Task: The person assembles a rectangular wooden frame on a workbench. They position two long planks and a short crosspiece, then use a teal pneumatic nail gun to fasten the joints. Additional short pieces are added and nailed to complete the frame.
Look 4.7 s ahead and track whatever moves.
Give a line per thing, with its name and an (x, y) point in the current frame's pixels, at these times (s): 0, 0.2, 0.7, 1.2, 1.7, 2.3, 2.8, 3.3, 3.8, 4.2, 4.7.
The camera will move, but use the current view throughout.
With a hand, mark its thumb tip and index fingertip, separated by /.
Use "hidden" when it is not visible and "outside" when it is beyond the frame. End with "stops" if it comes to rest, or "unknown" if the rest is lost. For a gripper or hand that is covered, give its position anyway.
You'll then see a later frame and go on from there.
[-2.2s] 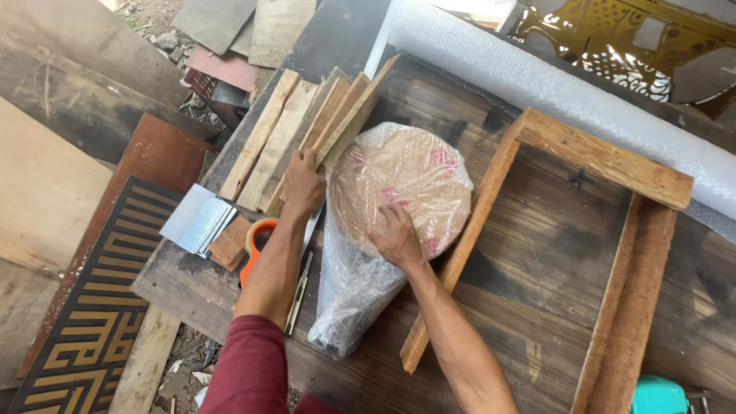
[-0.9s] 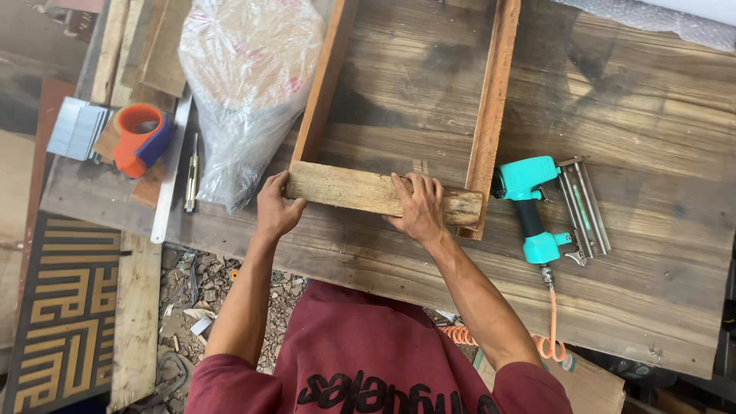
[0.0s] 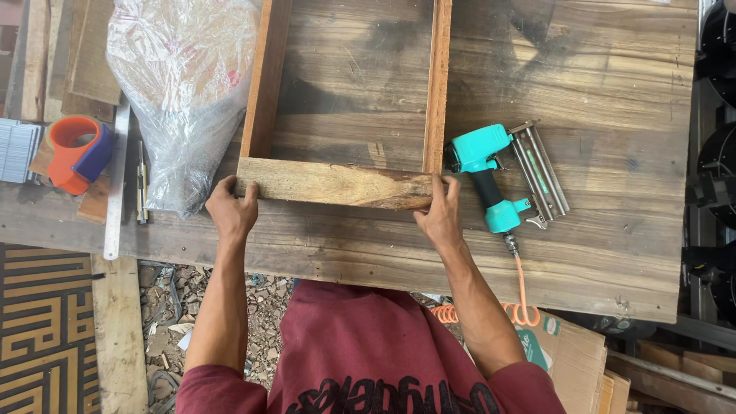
left hand: (254, 183)/(235, 176) (256, 183)/(237, 179) (257, 184)/(238, 180) (257, 184)/(239, 181) (257, 186)/(239, 182) (258, 185)/(237, 183) (258, 186)/(236, 181) (398, 182)/(392, 162) (449, 183)/(424, 179) (447, 181)/(431, 178) (443, 181)/(431, 177)
right hand: (416, 215)/(432, 177) (421, 215)/(434, 177) (427, 213)/(439, 178) (430, 218)/(434, 185) (430, 218)/(437, 192) (428, 215)/(433, 194) (427, 216)/(431, 194) (428, 215)/(432, 195) (429, 215)/(433, 203) stops

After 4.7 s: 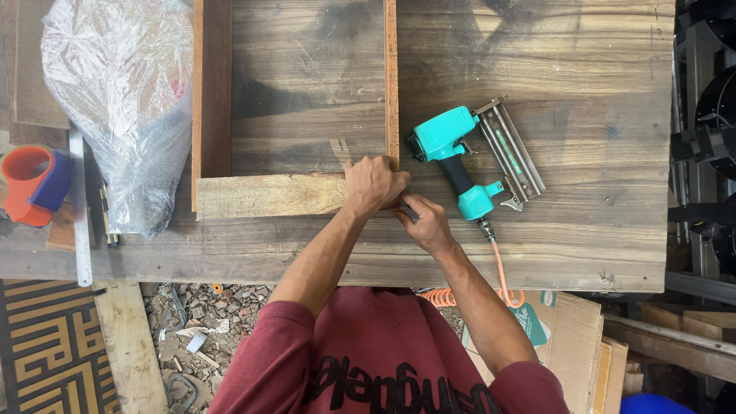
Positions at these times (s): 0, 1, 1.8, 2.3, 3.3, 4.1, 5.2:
teal pneumatic nail gun: (468, 159) (468, 159) (472, 156) (480, 159) (477, 154) (448, 106) (447, 98)
left hand: (401, 176)/(391, 172) (402, 175)/(386, 162) (393, 169)/(389, 167) (388, 194)/(389, 190) (380, 193)/(383, 189) (388, 197)/(386, 190) (390, 196)/(385, 190)
right hand: (394, 211)/(394, 197) (408, 196)/(414, 183) (452, 182)/(472, 150) (475, 191)/(485, 159) (477, 191)/(489, 171) (460, 132)/(475, 124) (459, 124)/(472, 115)

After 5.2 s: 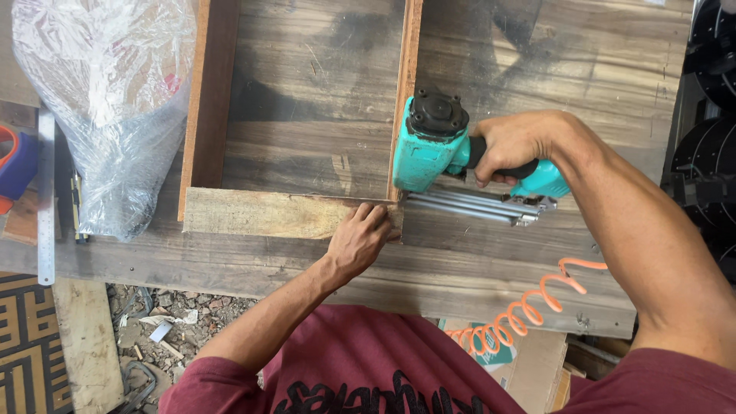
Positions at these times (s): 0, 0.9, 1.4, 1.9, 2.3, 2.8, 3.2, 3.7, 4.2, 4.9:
teal pneumatic nail gun: (467, 161) (467, 164) (489, 189) (472, 271) (460, 302) (460, 308) (457, 309) (455, 311) (446, 316) (469, 312)
left hand: (389, 232)/(384, 224) (387, 232)/(384, 225) (382, 253)/(392, 212) (363, 245)/(388, 211) (365, 229)/(388, 212) (367, 224)/(388, 213) (366, 224)/(388, 213) (365, 228)/(386, 213) stops
right hand: (476, 190)/(490, 183) (473, 195)/(491, 191) (505, 222)/(502, 205) (474, 302)/(471, 280) (469, 325)/(454, 288) (468, 332)/(452, 290) (466, 335)/(449, 293) (462, 340)/(450, 296) (452, 341)/(443, 298) (479, 340)/(463, 293)

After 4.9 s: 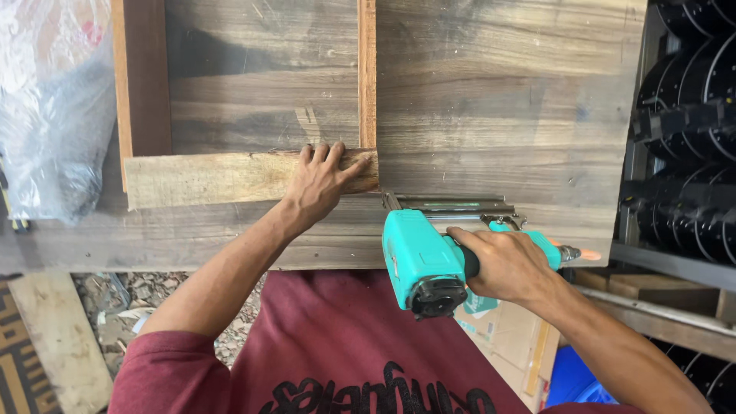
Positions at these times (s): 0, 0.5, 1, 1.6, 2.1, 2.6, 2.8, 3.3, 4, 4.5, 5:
teal pneumatic nail gun: (460, 251) (450, 244) (450, 248) (449, 249) (459, 246) (470, 166) (455, 152) (449, 132) (444, 118) (449, 119) (454, 146)
right hand: (472, 277)/(452, 232) (464, 266)/(445, 233) (461, 270)/(444, 235) (462, 274)/(443, 234) (475, 278)/(456, 230) (485, 203)/(491, 183) (481, 187)/(491, 174) (478, 160)/(488, 139) (476, 140)/(484, 132) (468, 153)/(476, 146) (475, 179)/(484, 167)

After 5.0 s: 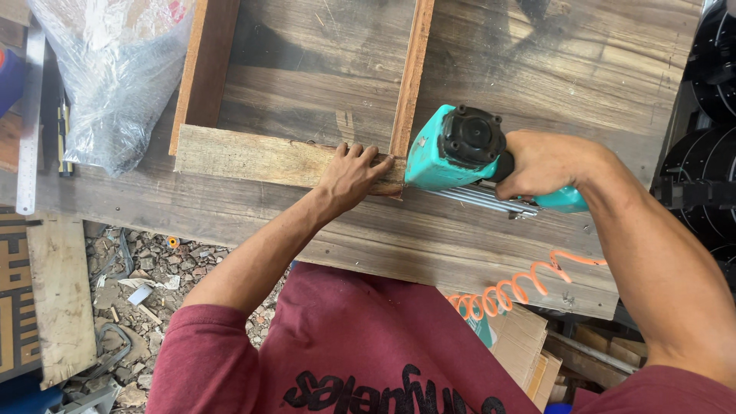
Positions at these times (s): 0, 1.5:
teal pneumatic nail gun: (483, 164) (470, 196)
right hand: (498, 197)/(508, 189) (478, 228)/(484, 214)

